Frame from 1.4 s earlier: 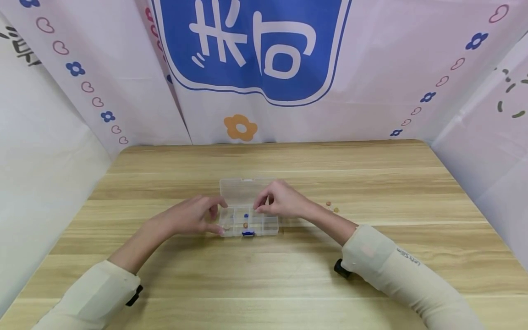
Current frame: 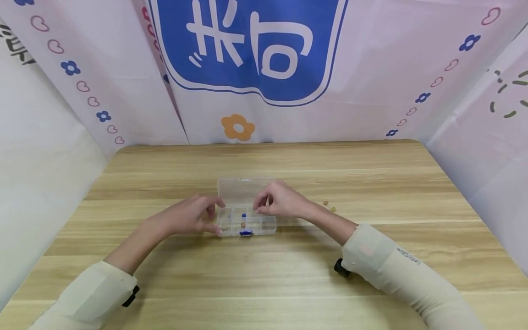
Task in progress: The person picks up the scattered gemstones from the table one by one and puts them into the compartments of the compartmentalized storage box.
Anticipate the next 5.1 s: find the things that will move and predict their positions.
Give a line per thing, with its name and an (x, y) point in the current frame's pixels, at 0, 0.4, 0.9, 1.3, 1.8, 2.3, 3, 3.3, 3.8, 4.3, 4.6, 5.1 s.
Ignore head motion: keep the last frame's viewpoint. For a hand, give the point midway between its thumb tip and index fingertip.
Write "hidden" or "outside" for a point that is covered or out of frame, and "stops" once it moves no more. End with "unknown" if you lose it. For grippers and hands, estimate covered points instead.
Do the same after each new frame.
right hand: (249, 211) (256, 208) (271, 203) (283, 200) (296, 198) (309, 199) (320, 203) (320, 206) (318, 208) (317, 207) (316, 205) (312, 200)

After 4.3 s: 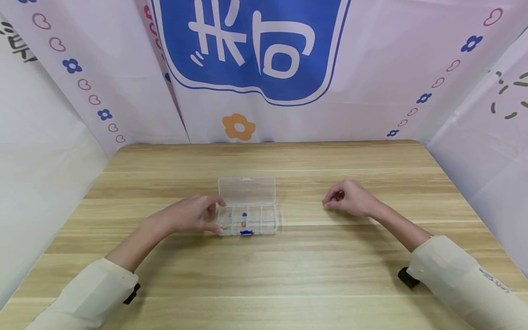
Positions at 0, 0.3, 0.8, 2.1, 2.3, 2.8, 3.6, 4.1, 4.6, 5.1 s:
white gemstone: (324, 206) (323, 205) (319, 199) (307, 194) (306, 194) (300, 195) (288, 200) (279, 201) (270, 205) (263, 210)
right hand: (317, 207) (316, 204) (313, 200) (301, 196) (299, 196) (294, 196) (281, 201) (273, 202) (264, 206) (257, 211)

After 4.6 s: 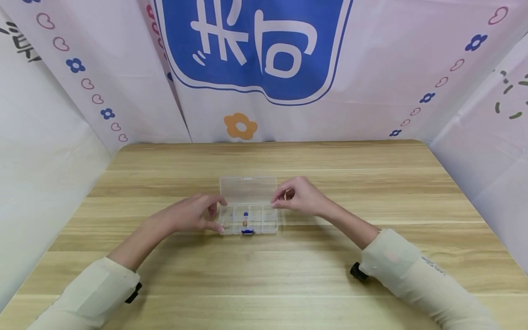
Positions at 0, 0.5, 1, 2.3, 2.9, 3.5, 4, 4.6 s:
white gemstone: (271, 204) (265, 209) (259, 214) (255, 220) stops
right hand: (265, 205) (258, 211) (253, 216) (248, 220) (253, 216) (267, 209) (279, 204) (293, 198)

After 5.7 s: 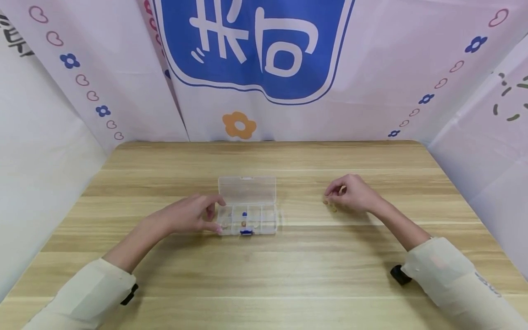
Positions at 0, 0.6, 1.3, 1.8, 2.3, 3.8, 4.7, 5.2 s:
yellow gemstone: (333, 208) (333, 209) (330, 208) (323, 205) (312, 203) (296, 199) (289, 202) (285, 203)
right hand: (321, 198) (325, 209) (322, 209) (315, 206) (305, 204) (290, 200) (282, 202) (278, 204)

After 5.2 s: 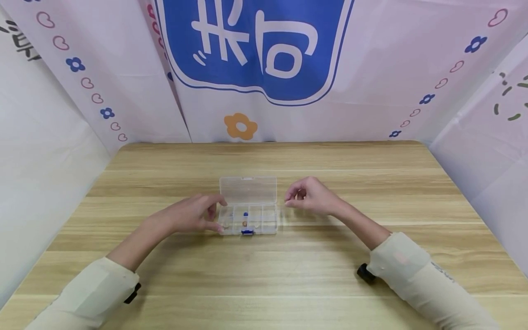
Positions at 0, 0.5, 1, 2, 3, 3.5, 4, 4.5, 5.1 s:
yellow gemstone: (285, 203) (280, 206) (275, 207) (268, 211) (269, 217) stops
right hand: (279, 204) (274, 208) (270, 208) (262, 210) (269, 208) (281, 204) (292, 200) (304, 195) (318, 193)

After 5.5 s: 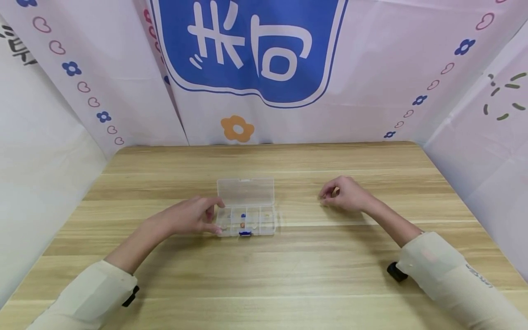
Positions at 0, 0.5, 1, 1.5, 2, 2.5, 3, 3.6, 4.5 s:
amber gemstone: (323, 203) (322, 202) (321, 202) (320, 202) (319, 202) (317, 199) (313, 197) (303, 197) (280, 209)
right hand: (314, 201) (313, 203) (314, 204) (313, 204) (312, 204) (311, 200) (306, 198) (296, 198) (273, 209)

